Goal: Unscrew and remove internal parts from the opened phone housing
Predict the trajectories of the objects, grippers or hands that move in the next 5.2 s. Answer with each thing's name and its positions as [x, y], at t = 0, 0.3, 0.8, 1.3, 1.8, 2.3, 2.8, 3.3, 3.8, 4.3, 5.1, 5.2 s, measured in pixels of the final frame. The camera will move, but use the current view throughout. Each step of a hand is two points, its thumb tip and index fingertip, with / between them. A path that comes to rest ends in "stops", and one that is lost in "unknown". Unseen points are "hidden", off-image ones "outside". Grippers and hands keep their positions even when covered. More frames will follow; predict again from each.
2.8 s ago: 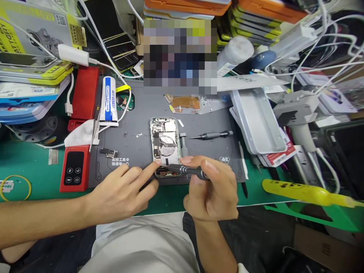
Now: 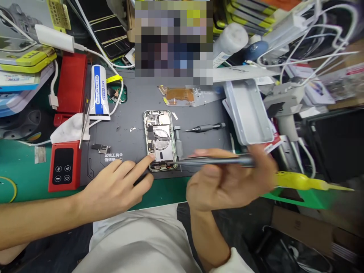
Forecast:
gray precision screwdriver: [205, 161] [184, 135] stops
gray precision screwdriver with a wide cap: [206, 128] [206, 128] [206, 128] [211, 135] [245, 144] [160, 154] [219, 158] [202, 159] [195, 159] [190, 159] stops
left hand: [139, 182]/[147, 175] [139, 182]/[145, 175] [138, 181]/[144, 176] [138, 183]/[144, 177] [138, 183]/[144, 176] [141, 189]/[147, 184] [147, 177]/[156, 168] [150, 178]/[157, 176] [148, 174]/[156, 174] [151, 177]/[160, 175] [151, 180]/[163, 181] [154, 186]/[165, 178]
right hand: [210, 165]/[261, 146] [195, 140]/[214, 120] [215, 134]/[208, 128] [210, 138]/[211, 136] [236, 140]/[243, 144] [162, 157]/[163, 143] [217, 157]/[233, 138] [181, 164]/[216, 140] [181, 164]/[212, 140] [184, 164]/[210, 138] [184, 164]/[205, 136] [186, 163]/[204, 133]

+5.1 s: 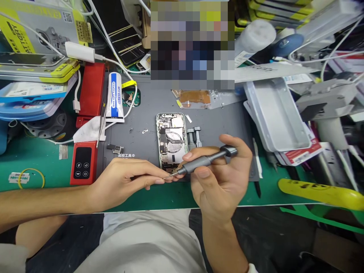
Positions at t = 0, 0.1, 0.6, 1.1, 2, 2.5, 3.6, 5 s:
gray precision screwdriver with a wide cap: [202, 162] [204, 160] [198, 152] [187, 151] [177, 153] [180, 156] [180, 157] [268, 155]
left hand: [163, 180]/[174, 183] [166, 186]/[177, 179] [161, 193]/[165, 190] [159, 193]/[162, 191] [159, 192]/[162, 190] [158, 195]/[160, 192] [160, 197]/[160, 193] [139, 131]/[140, 132]
right hand: [197, 167]/[221, 139] [200, 165]/[221, 136] [180, 156]/[222, 141] [172, 153]/[202, 136] [186, 159]/[192, 141] [188, 160]/[195, 145] [184, 162]/[195, 150] [266, 156]/[313, 133]

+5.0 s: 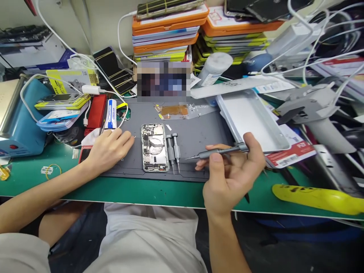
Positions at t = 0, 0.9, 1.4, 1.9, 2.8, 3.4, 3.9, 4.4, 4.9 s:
gray precision screwdriver with a wide cap: [216, 152] [223, 159] [222, 157] [221, 157] [146, 141] [177, 143] [175, 149] stops
small silver metal bracket: [134, 137] [137, 160] [147, 156] [150, 156] hidden hidden hidden hidden hidden
left hand: [126, 138]/[129, 139] [133, 159]/[135, 155] [142, 156]/[142, 156] [147, 156]/[145, 156] [150, 176]/[139, 184] [148, 165]/[152, 167] [148, 165]/[156, 161] [148, 163]/[156, 162] [148, 161]/[156, 161]
right hand: [213, 153]/[243, 134] [215, 162]/[251, 145] [214, 160]/[250, 140] [215, 159]/[249, 138] [150, 145]/[151, 146] [182, 141]/[194, 128] [173, 149]/[188, 129] stops

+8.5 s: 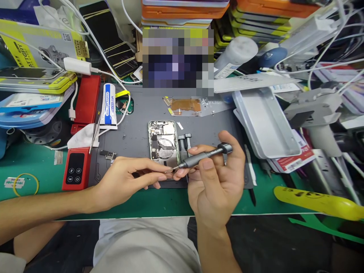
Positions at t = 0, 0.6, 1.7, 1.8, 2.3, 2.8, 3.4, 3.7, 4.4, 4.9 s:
left hand: [166, 177]/[173, 173] [166, 175]/[171, 173] [166, 170]/[167, 169] [166, 170]/[167, 169] [166, 170]/[168, 170] [168, 174]/[170, 170] [164, 172]/[170, 171] [164, 171]/[171, 169] [166, 173]/[173, 171] [166, 173]/[172, 173]
right hand: [203, 158]/[221, 135] [204, 158]/[222, 135] [201, 159]/[226, 137] [201, 159]/[227, 137] [204, 158]/[225, 136] [203, 157]/[224, 137] [205, 160]/[231, 137] [206, 160]/[232, 137] [206, 161]/[230, 137] [203, 160]/[225, 136]

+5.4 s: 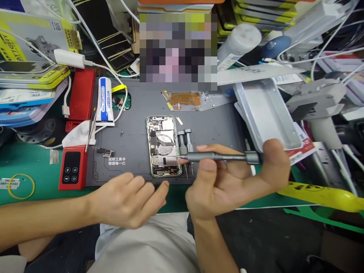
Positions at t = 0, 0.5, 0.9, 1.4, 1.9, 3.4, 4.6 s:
gray precision screwdriver with a wide cap: [213, 157] [188, 155] [185, 155] [185, 155] [182, 156] [178, 156] [179, 158]
left hand: [163, 198]/[166, 185] [155, 177]/[154, 158] [157, 177]/[156, 161] [154, 178]/[153, 158] [155, 179]/[155, 157] [152, 176]/[153, 157] [160, 199]/[146, 200]
right hand: [206, 160]/[270, 144] [175, 160]/[213, 144] [173, 160]/[206, 145] [171, 160]/[206, 145] [171, 161]/[201, 148] [185, 162]/[195, 145] [165, 163]/[190, 158]

